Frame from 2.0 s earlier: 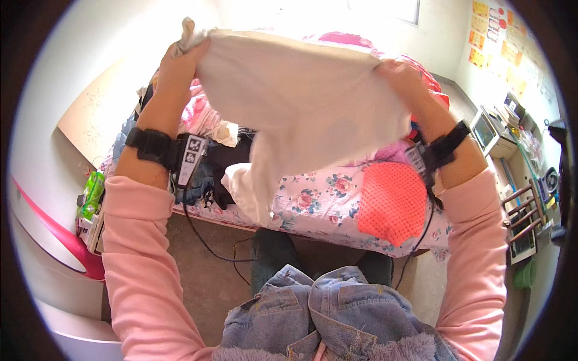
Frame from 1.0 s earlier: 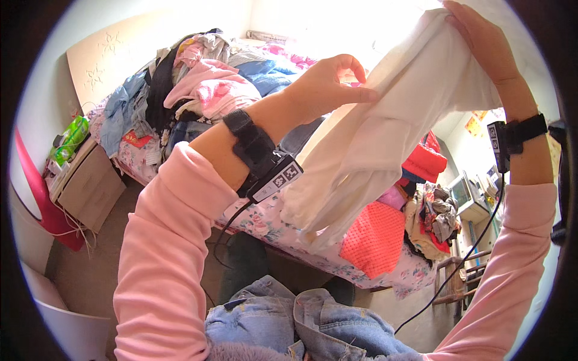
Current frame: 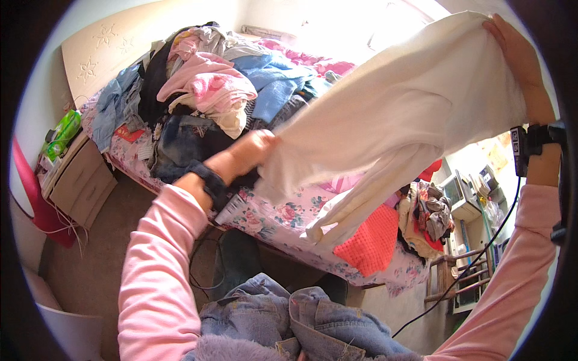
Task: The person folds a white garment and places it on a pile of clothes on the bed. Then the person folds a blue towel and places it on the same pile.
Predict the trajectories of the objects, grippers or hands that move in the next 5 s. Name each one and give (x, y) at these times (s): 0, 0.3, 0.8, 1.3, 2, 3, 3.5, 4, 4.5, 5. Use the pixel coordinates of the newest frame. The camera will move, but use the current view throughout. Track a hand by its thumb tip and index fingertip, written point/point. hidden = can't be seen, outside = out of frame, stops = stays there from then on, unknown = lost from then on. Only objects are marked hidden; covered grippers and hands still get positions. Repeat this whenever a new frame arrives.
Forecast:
white long-sleeved garment: (406, 108) (379, 105) (368, 100) (384, 113) (299, 164) (304, 159) (313, 165) (312, 167) (316, 167) (327, 170)
left hand: (279, 141)/(282, 149) (182, 79)/(168, 66) (111, 66)/(108, 59) (119, 94)/(121, 86) (160, 135)/(162, 138) (168, 105)/(169, 111) (255, 142)/(251, 103) (227, 143)/(233, 126) (215, 132)/(222, 113) (297, 150)/(306, 113)
right hand: (489, 22)/(484, 25) (467, 61)/(475, 55) (470, 69)/(470, 53) (441, 66)/(447, 64) (315, 157)/(316, 134) (250, 162)/(263, 136) (261, 132)/(250, 131) (272, 138)/(271, 138) (267, 144)/(289, 127) (293, 137)/(289, 133)

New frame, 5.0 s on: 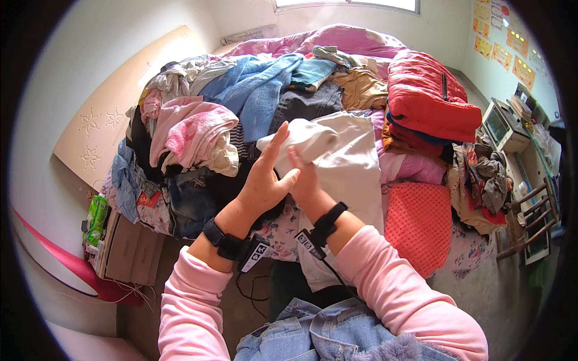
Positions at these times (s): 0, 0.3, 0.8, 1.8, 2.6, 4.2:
white long-sleeved garment: (343, 176) (333, 173) (333, 169) (337, 206) (343, 241) (341, 199)
left hand: (294, 171)/(284, 125) (297, 190)/(291, 172) (312, 185)/(301, 184) (317, 269)/(317, 261) (301, 287)/(316, 269) (313, 255)/(313, 225)
right hand: (292, 149)/(289, 143) (341, 155)/(336, 155) (335, 162)/(327, 161) (383, 266)/(376, 263) (392, 270)/(387, 240) (389, 242)/(382, 218)

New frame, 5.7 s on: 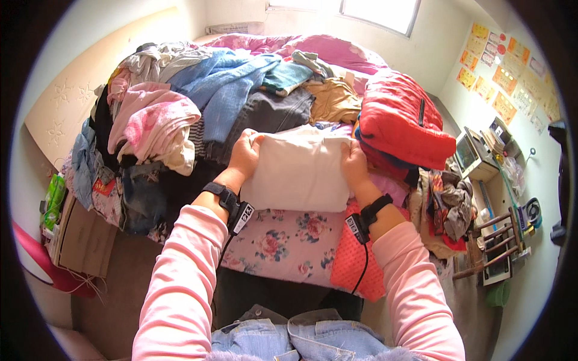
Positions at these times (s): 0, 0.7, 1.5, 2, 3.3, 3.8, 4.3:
white long-sleeved garment: (298, 171) (298, 173) (305, 184) (298, 238) (382, 45) (406, 95) (404, 96)
left hand: (262, 135)/(257, 135) (269, 146)/(264, 146) (268, 181)/(268, 161) (287, 225)/(289, 200) (257, 242)/(252, 218) (260, 245)/(254, 218) (261, 245)/(253, 217)
right hand: (343, 142)/(345, 144) (327, 150)/(336, 150) (343, 195)/(340, 173) (327, 219)/(323, 217) (442, 48)/(438, 39) (415, 116)/(418, 115) (420, 109)/(424, 110)

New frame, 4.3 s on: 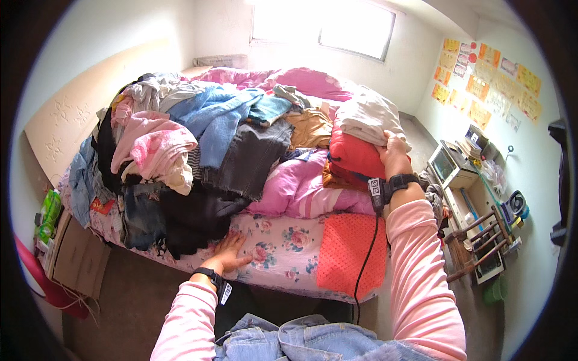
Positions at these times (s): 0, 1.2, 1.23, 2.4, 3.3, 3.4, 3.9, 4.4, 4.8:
blue star-patterned sweater: (217, 113) (217, 113) (217, 113) (217, 113) (217, 113) (217, 113) (226, 110) (249, 123) (257, 163)
right hand: (385, 128)/(389, 128) outside outside (286, 208)/(288, 196) (288, 254)/(291, 223) (288, 256)/(290, 224) (286, 258)/(294, 234) (283, 251)/(290, 218) (289, 244)/(291, 226)

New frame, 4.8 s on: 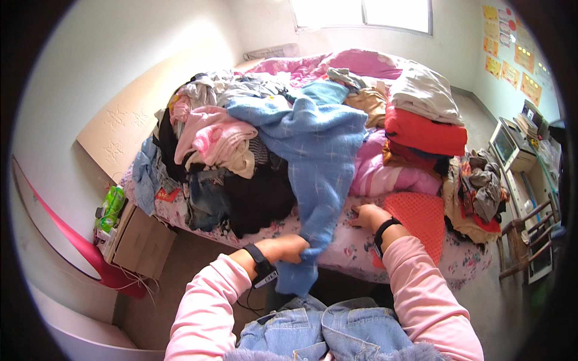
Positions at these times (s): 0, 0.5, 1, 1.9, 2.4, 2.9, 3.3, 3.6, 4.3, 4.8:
blue star-patterned sweater: (316, 144) (317, 148) (309, 135) (316, 171) (318, 162) (304, 143) (324, 88) (334, 84) (325, 178) (334, 183)
left hand: (298, 261)/(303, 255) (273, 238)/(261, 232) (148, 132)/(144, 136) (300, 227)/(309, 184) (283, 142)/(286, 144) (261, 92)/(253, 89) (211, 37)/(204, 45) outside/(197, 16) (320, 35)/(314, 51) (350, 44)/(334, 30)
right hand: (350, 224)/(353, 207) (327, 197)/(325, 197) (334, 199)/(335, 196) (376, 176)/(370, 173) (372, 193)/(370, 185) (342, 155)/(339, 150) (430, 23)/(416, 29) outside (327, 88)/(302, 74) (367, 78)/(327, 24)

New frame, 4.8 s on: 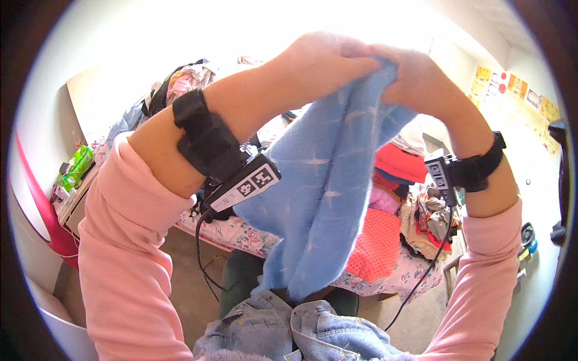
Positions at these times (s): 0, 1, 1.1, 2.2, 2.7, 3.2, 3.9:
blue star-patterned sweater: (321, 176) (384, 147) (378, 156) (349, 126) (391, 159) (332, 173) (291, 192)
left hand: (378, 75)/(366, 63) (376, 180)/(347, 178) (356, 163)/(330, 162) (229, 71)/(205, 61) (162, 30)/(152, 24) (174, 128)/(166, 118) (185, 160)/(182, 157)
right hand: (376, 98)/(361, 57) (421, 12)/outside (410, 6)/outside unknown

